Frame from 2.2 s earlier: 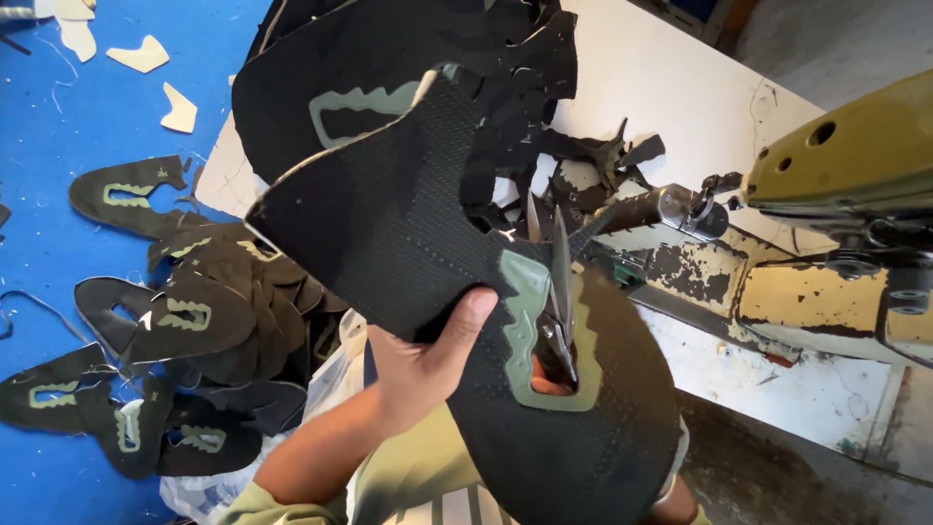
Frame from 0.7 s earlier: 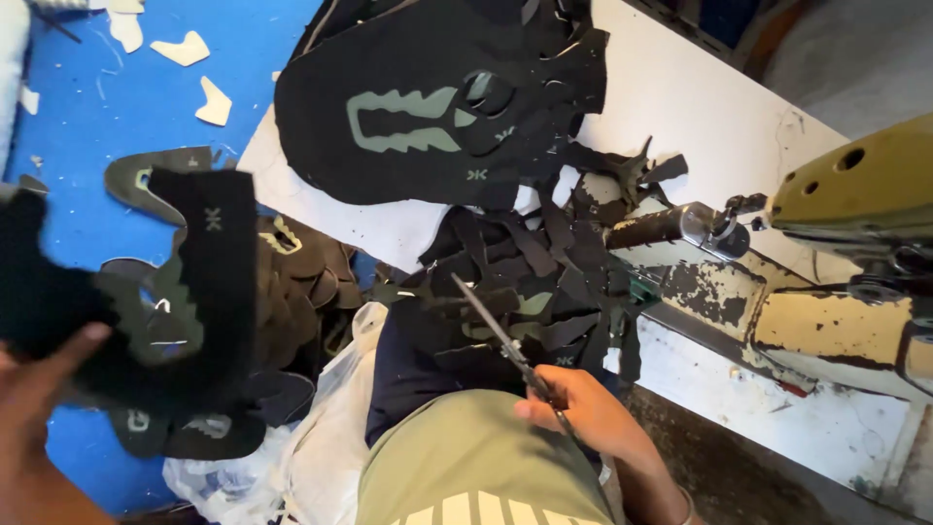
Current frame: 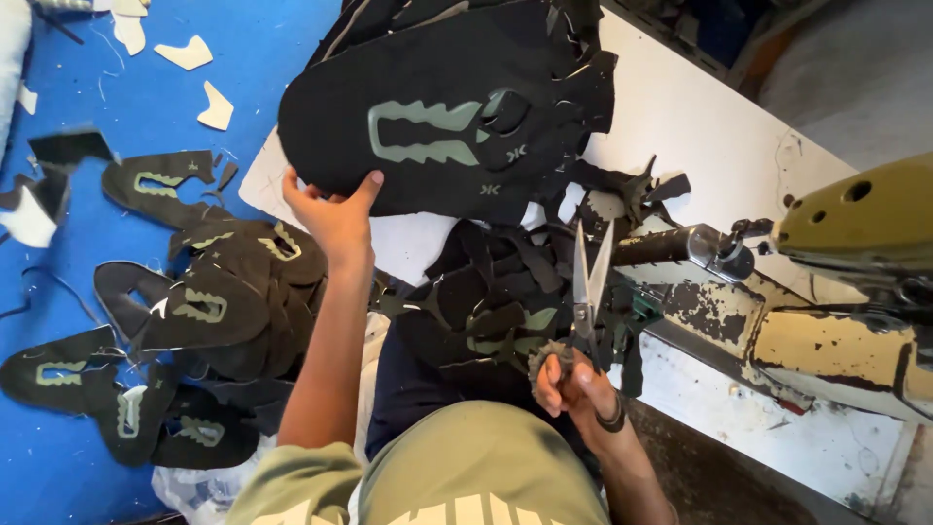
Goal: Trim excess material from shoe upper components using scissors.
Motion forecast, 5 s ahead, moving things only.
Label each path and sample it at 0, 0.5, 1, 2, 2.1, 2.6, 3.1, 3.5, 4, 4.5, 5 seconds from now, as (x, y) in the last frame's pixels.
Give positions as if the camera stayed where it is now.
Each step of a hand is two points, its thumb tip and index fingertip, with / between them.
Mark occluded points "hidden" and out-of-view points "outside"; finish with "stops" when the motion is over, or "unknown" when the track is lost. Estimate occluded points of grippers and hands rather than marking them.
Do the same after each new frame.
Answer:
metal scissors: (585, 318) (581, 312) (550, 336) (580, 425) (590, 444) (562, 339) (572, 320) (558, 328) (590, 332) (629, 338) (652, 327)
black shoe upper with green trim: (434, 120) (527, 182) (475, 151) (503, 177) (520, 208) (491, 199) (502, 207) (502, 195) (563, 231) (598, 225) (606, 219)
left hand: (383, 178)/(302, 167) (411, 241)/(410, 190) (404, 223)/(421, 173) (470, 271)/(460, 224) (492, 301)/(483, 236) (500, 300)/(492, 270) (513, 316)/(510, 276) (487, 287)/(486, 261) (523, 312)/(524, 280) (411, 292)/(412, 242) (425, 311)/(422, 298)
right hand: (590, 371)/(558, 378) (538, 359)/(543, 358) (549, 392)/(545, 403) (546, 432)/(524, 374) (540, 436)/(521, 377) (549, 423)/(532, 363) (561, 421)/(556, 367) (551, 435)/(547, 387) (571, 409)/(534, 361) (538, 396)/(517, 349) (537, 399)/(518, 362)

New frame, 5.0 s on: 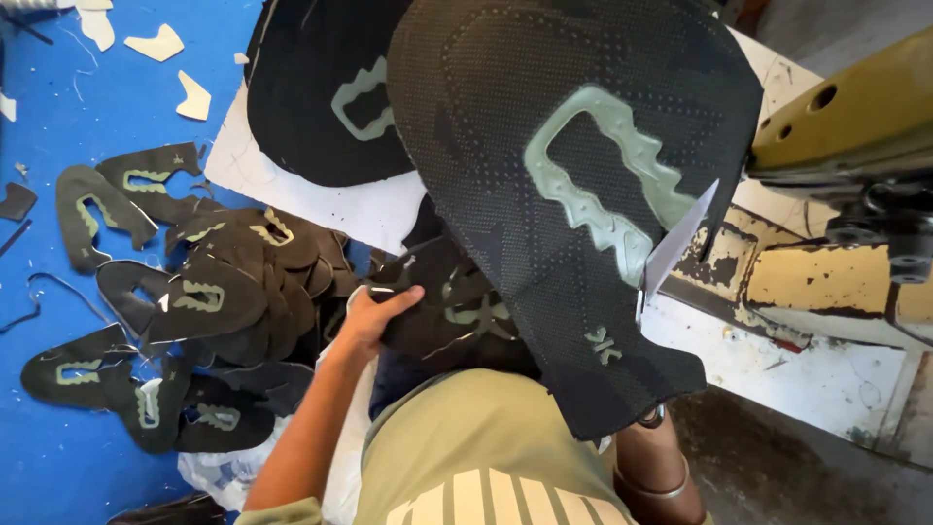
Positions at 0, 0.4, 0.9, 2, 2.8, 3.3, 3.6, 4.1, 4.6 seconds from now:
metal scissors: (646, 292) (631, 290) (604, 293) (553, 312) (541, 343) (534, 329) (536, 322) (535, 329) (553, 307)
black shoe upper with green trim: (583, 182) (574, 187) (552, 198) (464, 203) (474, 196) (470, 210) (497, 233) stops
left hand: (415, 294)/(413, 281) (378, 301)/(368, 280) (363, 313)/(339, 294) (475, 267)/(471, 236) (441, 247)/(443, 221) (437, 239)/(436, 207) (465, 258)/(465, 211) (472, 275)/(475, 217) (480, 275)/(474, 241)
right hand: (532, 373)/(513, 338) (567, 403)/(548, 374) (571, 394)/(553, 370) (514, 361)/(493, 332) (529, 403)/(538, 400) (520, 386)/(533, 390) (525, 387)/(522, 378) (522, 388)/(520, 372) (534, 382)/(509, 343)

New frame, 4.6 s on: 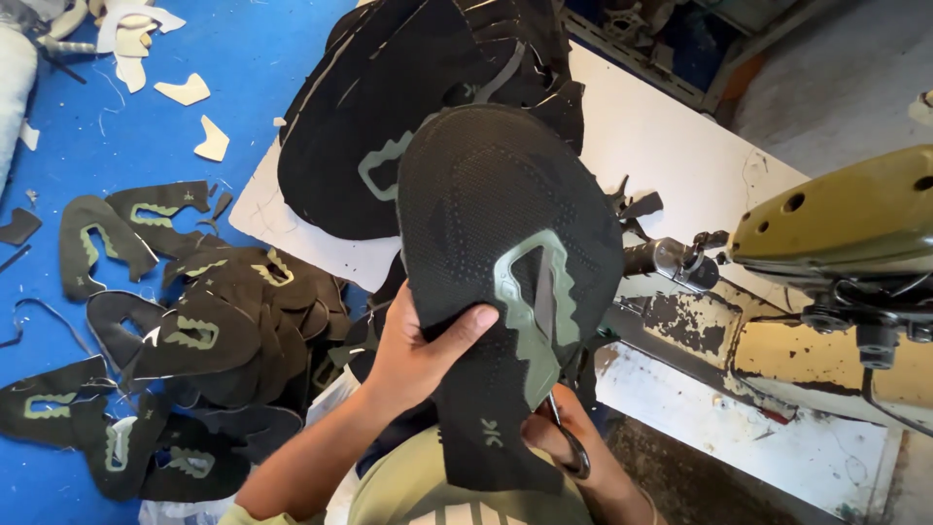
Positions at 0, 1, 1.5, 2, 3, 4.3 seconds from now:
metal scissors: (548, 350) (533, 365) (543, 334) (537, 351) (545, 291) (537, 324)
black shoe upper with green trim: (507, 277) (513, 303) (514, 290) (515, 293) (523, 291) (554, 318)
left hand: (484, 316)/(479, 284) (491, 313)/(490, 260) (490, 302)/(484, 254) (494, 306)/(492, 266) (495, 314)/(486, 239) (488, 330)/(497, 286)
right hand: (528, 423)/(505, 383) (521, 430)/(508, 388) (537, 419)/(529, 380) (526, 416)/(502, 371) (559, 380)/(545, 340) (569, 419)/(566, 397)

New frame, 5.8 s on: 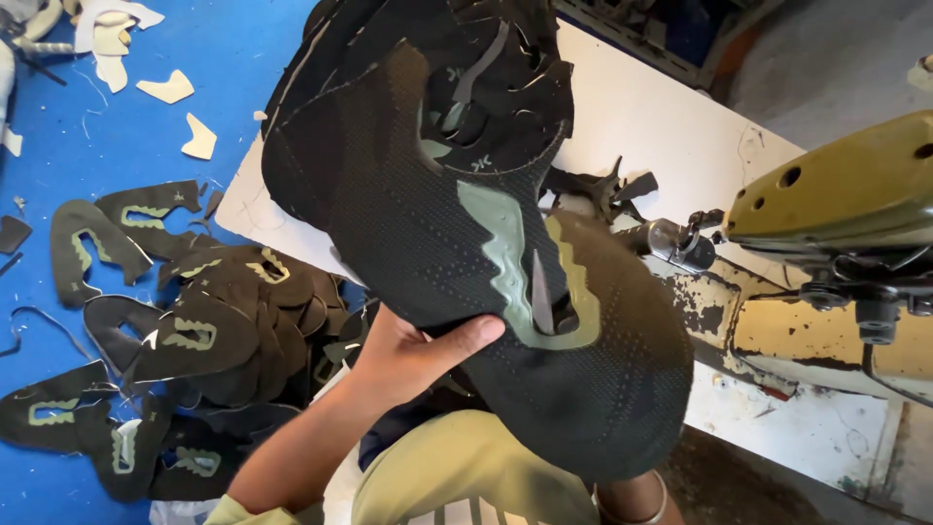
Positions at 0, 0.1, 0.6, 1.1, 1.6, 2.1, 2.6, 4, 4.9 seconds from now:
metal scissors: (542, 309) (540, 306) (546, 324) (557, 307) (537, 320) (560, 307) (532, 322) hidden (506, 299)
black shoe upper with green trim: (503, 284) (495, 278) (494, 294) (488, 303) (473, 298) (486, 316) (451, 302) (458, 306) (432, 320)
left hand: (491, 324)/(490, 282) (483, 321)/(486, 279) (484, 322)/(487, 286) (494, 326)/(497, 294) (463, 297)/(463, 271) (488, 328)/(486, 301) (434, 285)/(438, 260) (448, 296)/(452, 280) (392, 263)/(396, 228)
right hand: (608, 480)/(600, 455) (609, 482)/(602, 457) (597, 483)/(588, 452) (567, 483)/(557, 446) (508, 441)/(498, 403) (477, 398)/(467, 360) (448, 388)/(439, 350) unknown

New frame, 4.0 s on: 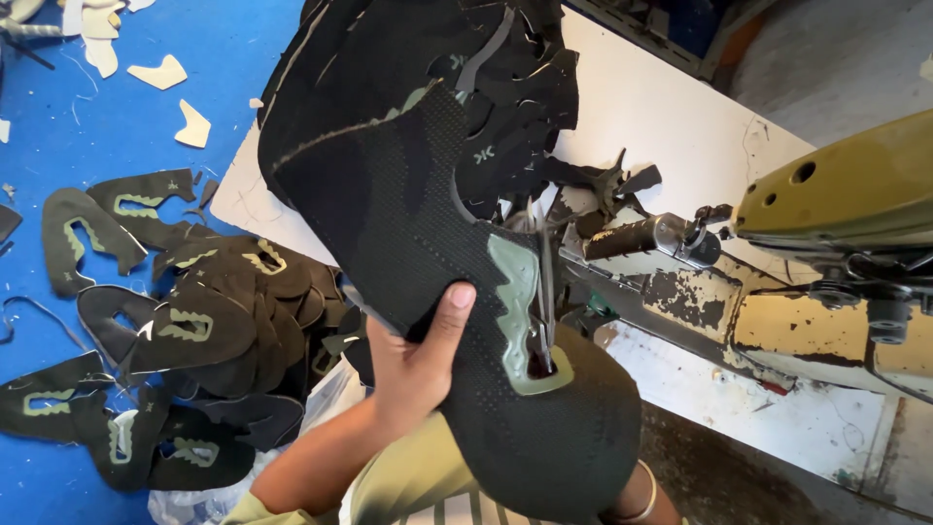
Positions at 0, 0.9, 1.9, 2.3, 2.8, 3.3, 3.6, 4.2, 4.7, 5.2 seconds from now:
metal scissors: hidden (511, 295) (520, 304) (518, 293) (535, 356) (534, 325) (523, 330) (550, 315) (655, 282) (580, 324)
black shoe upper with green trim: (488, 306) (478, 324) (477, 337) (478, 342) (335, 337) (148, 361) (139, 398) stops
black shoe upper with green trim: (401, 80) (401, 80) (401, 80) (401, 80) (401, 80) (401, 80) (392, 132) (476, 135) (541, 222) (483, 193)
left hand: (462, 294)/(466, 278) (405, 259)/(408, 223) (434, 288)/(447, 255) (437, 288)/(450, 254) (277, 302)/(237, 263) (190, 307)/(124, 317) (364, 207)/(262, 193) (380, 215)/(339, 193) (502, 328)/(496, 264) (422, 259)/(424, 207)

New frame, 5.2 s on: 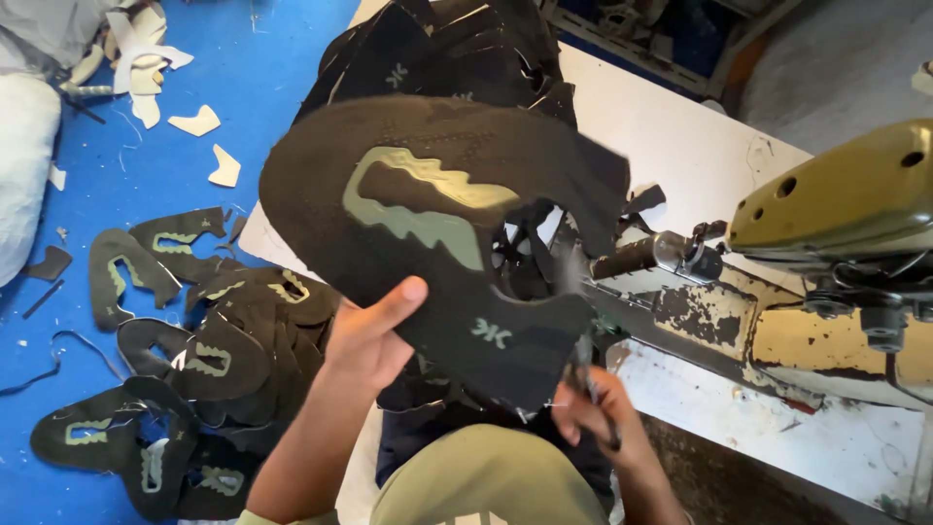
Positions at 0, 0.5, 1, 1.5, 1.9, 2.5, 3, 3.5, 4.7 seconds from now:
metal scissors: (580, 343) (555, 345) (526, 321) (541, 321) (541, 322) (546, 322) (552, 337) (544, 368) (547, 384)
black shoe upper with green trim: (437, 226) (437, 215) (427, 222) (460, 246) (461, 253) (450, 272) (473, 284) (470, 278) (473, 287)
left hand: (414, 283)/(416, 233) (465, 292)/(462, 258) (469, 295)/(459, 266) (485, 315)/(474, 287) (488, 315)/(481, 289) (485, 330)/(478, 301) (479, 335)/(473, 303) (452, 323)/(450, 291) (453, 319)/(455, 281)
right hand: (574, 387)/(572, 394) (538, 420)/(523, 369) (533, 417)/(511, 368) (536, 422)/(516, 364) (531, 428)/(518, 354) (543, 436)/(528, 401) (529, 417)/(518, 370) (526, 424)/(510, 409) (567, 461)/(510, 404)

